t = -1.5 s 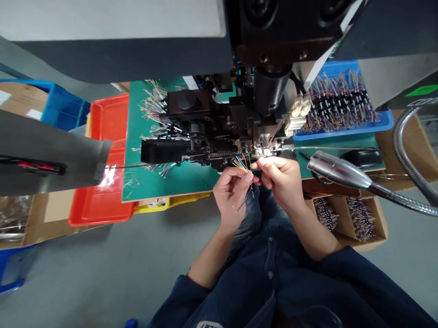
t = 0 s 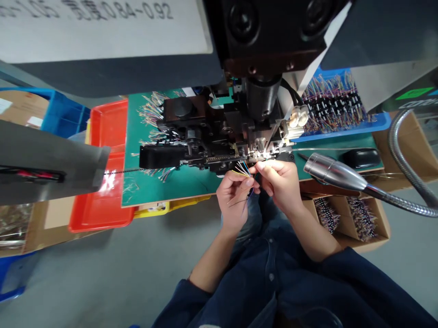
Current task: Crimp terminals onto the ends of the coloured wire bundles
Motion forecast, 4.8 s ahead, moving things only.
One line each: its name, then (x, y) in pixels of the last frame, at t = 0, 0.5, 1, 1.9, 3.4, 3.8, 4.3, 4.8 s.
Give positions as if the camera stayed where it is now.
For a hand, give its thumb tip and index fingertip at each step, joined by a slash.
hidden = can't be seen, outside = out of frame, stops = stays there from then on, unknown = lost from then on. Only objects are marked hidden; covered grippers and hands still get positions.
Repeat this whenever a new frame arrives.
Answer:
right hand: (254, 161)/(248, 174) (254, 160)/(245, 173) (254, 163)/(248, 176) (248, 168)/(246, 175) (255, 161)/(248, 176) stops

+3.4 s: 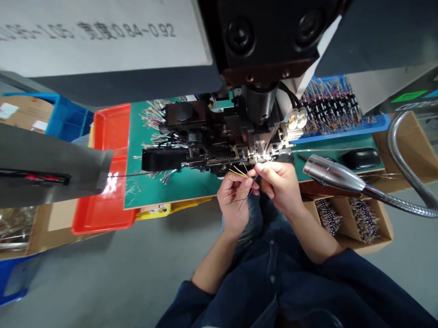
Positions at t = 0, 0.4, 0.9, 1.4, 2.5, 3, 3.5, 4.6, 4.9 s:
right hand: (254, 163)/(248, 178) (253, 161)/(246, 176) (254, 164)/(248, 177) (255, 161)/(248, 174) (255, 162)/(249, 177) (248, 168)/(245, 178) (252, 164)/(247, 177) (250, 177)/(244, 178) (246, 179)/(242, 179)

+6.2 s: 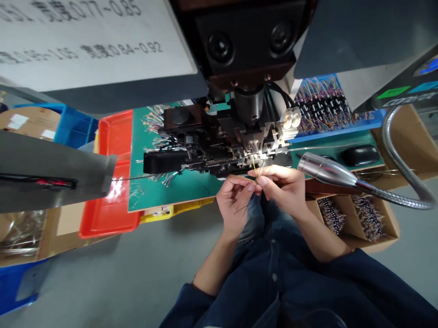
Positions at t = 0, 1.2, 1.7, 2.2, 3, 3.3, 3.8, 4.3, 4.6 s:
coloured wire bundle: hidden hidden hidden (204, 190) (247, 209) (249, 209) (252, 211) (261, 203) (260, 202)
left hand: (255, 183)/(250, 186) (270, 208)/(276, 207) (190, 178)/(183, 167) (201, 199)/(199, 208) (237, 206)/(244, 205) (242, 199)/(243, 201) (254, 205)/(247, 204) (262, 204)/(257, 206) (263, 205)/(256, 203)

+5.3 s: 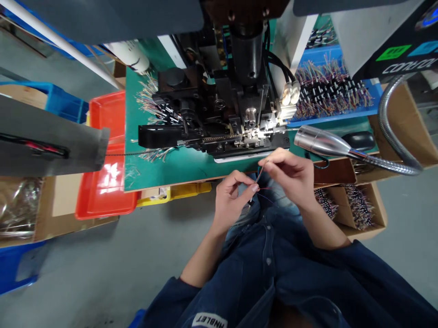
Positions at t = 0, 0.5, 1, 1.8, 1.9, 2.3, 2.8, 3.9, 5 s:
coloured wire bundle: (255, 187) (255, 181) (255, 180) (251, 167) (251, 166) stops
left hand: (258, 185)/(253, 187) (256, 184)/(248, 190) (258, 180)/(252, 181) (248, 162)/(245, 164) stops
right hand: (265, 166)/(260, 166) (251, 180)/(251, 182) (253, 166)/(254, 174) (248, 151)/(244, 157) (250, 148)/(246, 157) (250, 142)/(246, 157) (246, 145)/(243, 155) (247, 144)/(244, 157) (244, 146)/(245, 160)

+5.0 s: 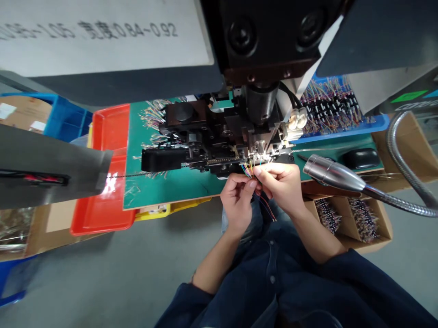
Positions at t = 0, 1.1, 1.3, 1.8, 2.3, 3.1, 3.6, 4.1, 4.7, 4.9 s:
right hand: (249, 169)/(249, 181) (251, 168)/(249, 180) (254, 164)/(248, 175) (255, 162)/(250, 176) (253, 166)/(250, 177) (254, 162)/(250, 175) (252, 166)/(248, 176) (253, 161)/(248, 174) stops

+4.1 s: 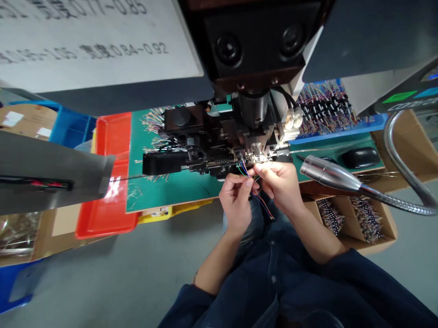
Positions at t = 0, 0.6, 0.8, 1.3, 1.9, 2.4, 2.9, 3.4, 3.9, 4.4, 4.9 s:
coloured wire bundle: (255, 185) (257, 185) (256, 185) (258, 187) (257, 185) (257, 186) (259, 189) (258, 186) (259, 186) (274, 190) (375, 178)
left hand: (249, 177)/(248, 184) (250, 179)/(249, 187) (249, 178)/(248, 185) (253, 180)/(251, 186) (249, 178)/(248, 184) (250, 180)/(249, 186) (254, 184)/(254, 189) (251, 181)/(250, 185) (254, 182)/(251, 186) (267, 193)/(261, 194) (293, 210)/(296, 210)
right hand: (252, 162)/(247, 175) (251, 164)/(246, 178) (252, 164)/(247, 176) (248, 170)/(244, 175) (252, 163)/(246, 174) (250, 170)/(247, 176) (248, 179)/(246, 180) (253, 163)/(248, 177) (251, 164)/(244, 176) (269, 205)/(266, 201) (352, 178)/(348, 183)

